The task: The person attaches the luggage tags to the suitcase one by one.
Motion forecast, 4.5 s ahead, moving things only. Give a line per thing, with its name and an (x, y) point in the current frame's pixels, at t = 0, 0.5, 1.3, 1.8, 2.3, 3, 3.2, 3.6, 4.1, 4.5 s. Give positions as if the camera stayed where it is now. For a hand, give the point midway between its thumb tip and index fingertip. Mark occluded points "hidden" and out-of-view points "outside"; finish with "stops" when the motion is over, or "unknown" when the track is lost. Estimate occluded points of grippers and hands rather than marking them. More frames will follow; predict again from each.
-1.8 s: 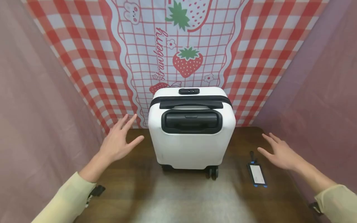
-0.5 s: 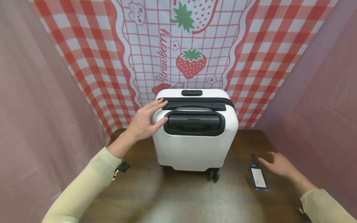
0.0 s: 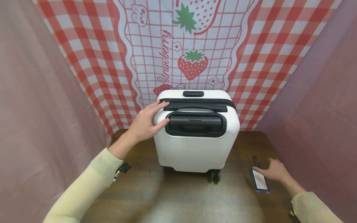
blue luggage tag with black strap: (259, 180) (260, 181) (257, 179) (259, 177) (262, 168) (259, 154) (260, 150) (260, 141) (260, 133) (261, 128)
right hand: (264, 163) (258, 167) (256, 170) (257, 170) (260, 161) (258, 147) (258, 143) (257, 134) (259, 124) (260, 121)

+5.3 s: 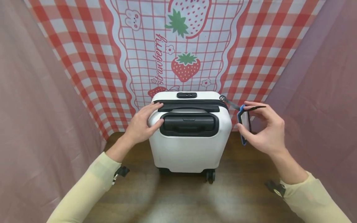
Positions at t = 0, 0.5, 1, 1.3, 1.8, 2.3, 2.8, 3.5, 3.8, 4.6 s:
blue luggage tag with black strap: (244, 125) (234, 125) (220, 133) (215, 137) (211, 140) (202, 145) (201, 149) (205, 151) (203, 149) (206, 146)
right hand: (244, 117) (235, 117) (220, 126) (215, 129) (210, 132) (201, 136) (199, 139) (204, 137) (204, 132) (207, 133)

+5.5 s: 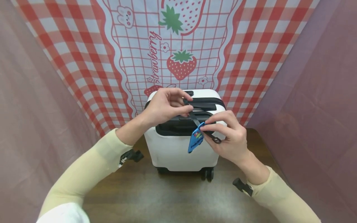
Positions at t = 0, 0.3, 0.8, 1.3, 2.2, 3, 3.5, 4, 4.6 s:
blue luggage tag with black strap: (196, 139) (195, 139) (197, 139) (199, 141) (197, 135) (193, 128) (193, 129) (193, 131) (190, 126)
left hand: (195, 105) (196, 106) (192, 101) (185, 98) (187, 95) (190, 102) (191, 103) (187, 101) (189, 93)
right hand: (204, 130) (203, 130) (204, 129) (206, 130) (205, 121) (197, 114) (195, 116) (195, 118) (194, 112)

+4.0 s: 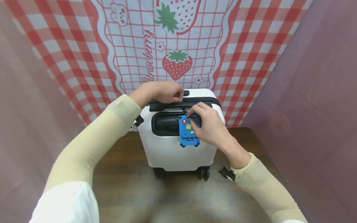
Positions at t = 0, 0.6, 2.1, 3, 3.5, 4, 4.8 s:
blue luggage tag with black strap: (189, 131) (187, 126) (186, 120) (188, 123) (190, 123) (192, 123) (193, 121)
left hand: (183, 101) (185, 93) (185, 96) (187, 98) (187, 99) (189, 100) (190, 97)
right hand: (191, 118) (190, 112) (191, 95) stops

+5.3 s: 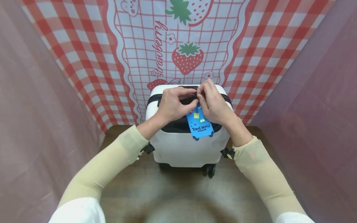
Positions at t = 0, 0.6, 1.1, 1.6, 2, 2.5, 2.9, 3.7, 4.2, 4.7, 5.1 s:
blue luggage tag with black strap: (200, 122) (196, 121) (196, 121) (195, 121) (195, 121) (194, 120) stops

